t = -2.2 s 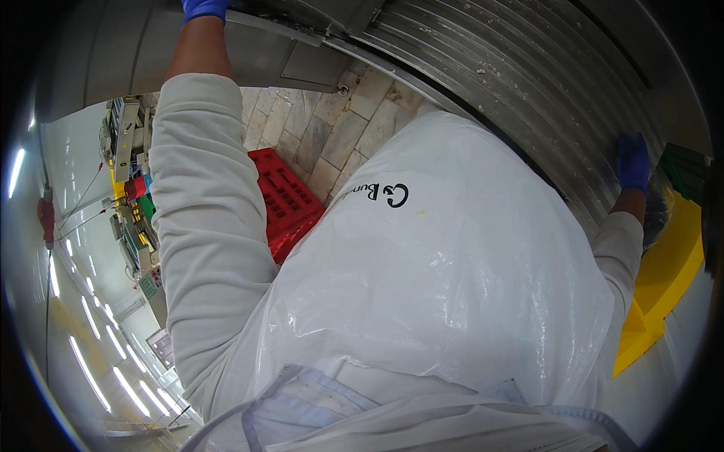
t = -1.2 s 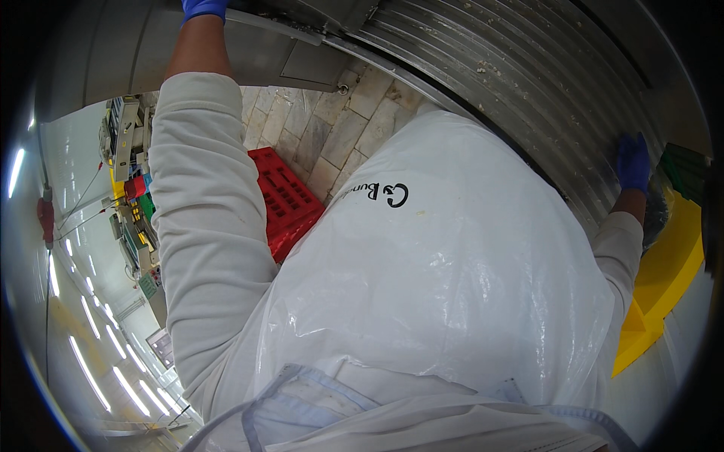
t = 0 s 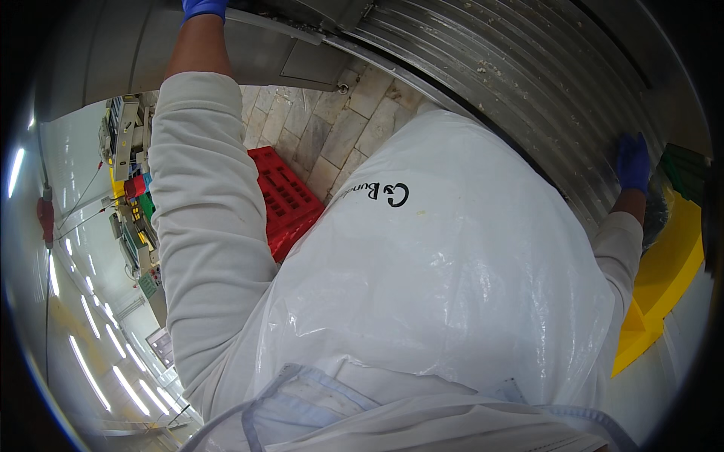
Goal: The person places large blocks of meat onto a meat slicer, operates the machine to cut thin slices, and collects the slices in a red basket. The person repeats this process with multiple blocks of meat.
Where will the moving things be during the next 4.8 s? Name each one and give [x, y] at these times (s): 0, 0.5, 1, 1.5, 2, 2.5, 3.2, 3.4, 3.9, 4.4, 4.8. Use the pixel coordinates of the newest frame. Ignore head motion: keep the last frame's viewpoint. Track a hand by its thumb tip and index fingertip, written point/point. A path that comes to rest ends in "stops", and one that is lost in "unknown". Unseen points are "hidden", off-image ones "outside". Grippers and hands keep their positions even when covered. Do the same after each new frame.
translucent plastic liner sheet: hidden hidden hidden hidden hidden hidden [441, 316] [441, 316] [441, 316] [429, 313] [428, 295]
right hand: [636, 140]/[634, 129] [635, 138]/[633, 127] [636, 137]/[633, 127] [636, 139]/[633, 128] [620, 139]/[622, 130] [625, 132]/[614, 125] [420, 267]/[412, 270] [375, 275]/[367, 275] [368, 289]/[358, 285] [405, 306]/[408, 304] [418, 290]/[421, 288]

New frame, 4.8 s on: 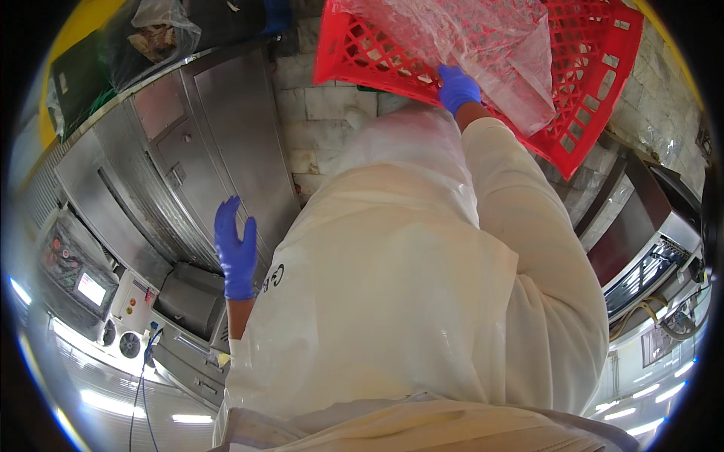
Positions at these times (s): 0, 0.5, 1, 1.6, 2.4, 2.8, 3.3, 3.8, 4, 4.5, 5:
empty red plastic crate: [481, 54] [481, 54] [481, 54] [481, 54] [481, 54] [481, 54] [485, 46] [482, 157] [489, 194] [473, 375] [454, 369]
translucent plastic liner sheet: [475, 43] [456, 48] [463, 44] [406, 27] [448, 85] [371, 51] [289, 18] [251, 40] [260, 35] [369, 105] [496, 301]
left hand: [250, 220]/[238, 201] [337, 103]/[337, 92] [408, 4]/outside [408, 47]/[414, 53] [458, 73]/[455, 69] [384, 38]/[376, 27] [288, 16]/[285, 1] [234, 89]/[239, 64] [233, 95]/[238, 68] [341, 302]/[359, 283] [460, 378]/[474, 375]
right hand: [442, 81]/[442, 74] [527, 79]/[544, 74] [496, 74]/[495, 72] [453, 97]/[440, 68] [475, 74]/[453, 67] [548, 86]/[567, 84] [583, 158]/[580, 154] [517, 273]/[523, 263] [499, 301]/[508, 292] [451, 371]/[457, 369] [413, 374]/[416, 372]

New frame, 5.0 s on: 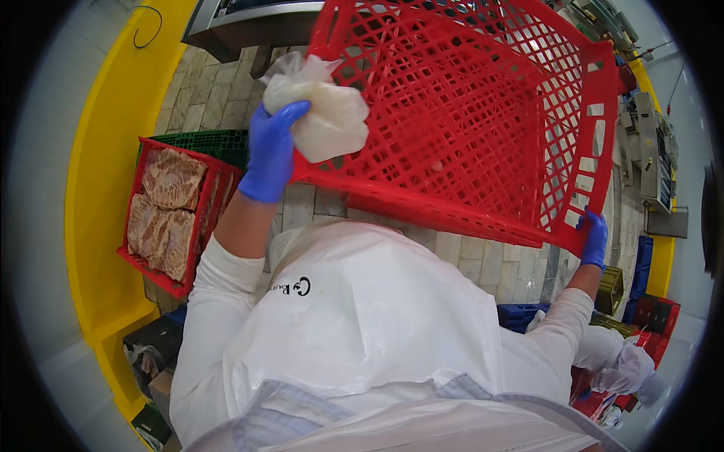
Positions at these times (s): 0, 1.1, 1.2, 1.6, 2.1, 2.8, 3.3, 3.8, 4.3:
empty red plastic crate: [458, 119] [466, 123] [469, 123] [472, 122] [505, 127] stops
translucent plastic liner sheet: [319, 111] [373, 127] [375, 125] [374, 127] [401, 98] [459, 146] [446, 177] [546, 139] [654, 362]
left hand: [303, 106]/[302, 87] [366, 124]/[364, 109] [367, 122]/[364, 107] [368, 124]/[367, 112] [397, 106]/[384, 90] [456, 139]/[456, 129] [458, 176]/[457, 134] [427, 143]/[422, 107] [263, 186]/[260, 173]
right hand: [589, 211]/[587, 206] [556, 200]/[560, 199] [558, 200]/[564, 200] [556, 201]/[562, 200] [505, 172]/[508, 162] [464, 160]/[468, 144] [430, 179]/[436, 137] [537, 127]/[541, 126] [696, 208]/[706, 213]

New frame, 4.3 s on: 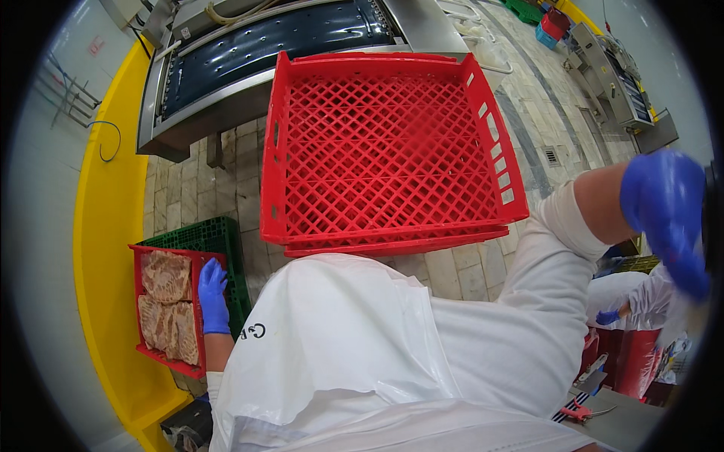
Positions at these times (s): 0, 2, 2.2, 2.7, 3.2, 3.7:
left hand: [217, 271]/[214, 260] [301, 390]/[307, 392] [268, 396]/[274, 397] [245, 395]/[250, 397] [192, 376]/[199, 380] [204, 400]/[211, 403]
right hand: [657, 103]/[673, 99] [278, 212]/[279, 211] [298, 229]/[306, 224] [210, 237]/[218, 232] [166, 239]/[166, 236] [166, 242]/[162, 232]

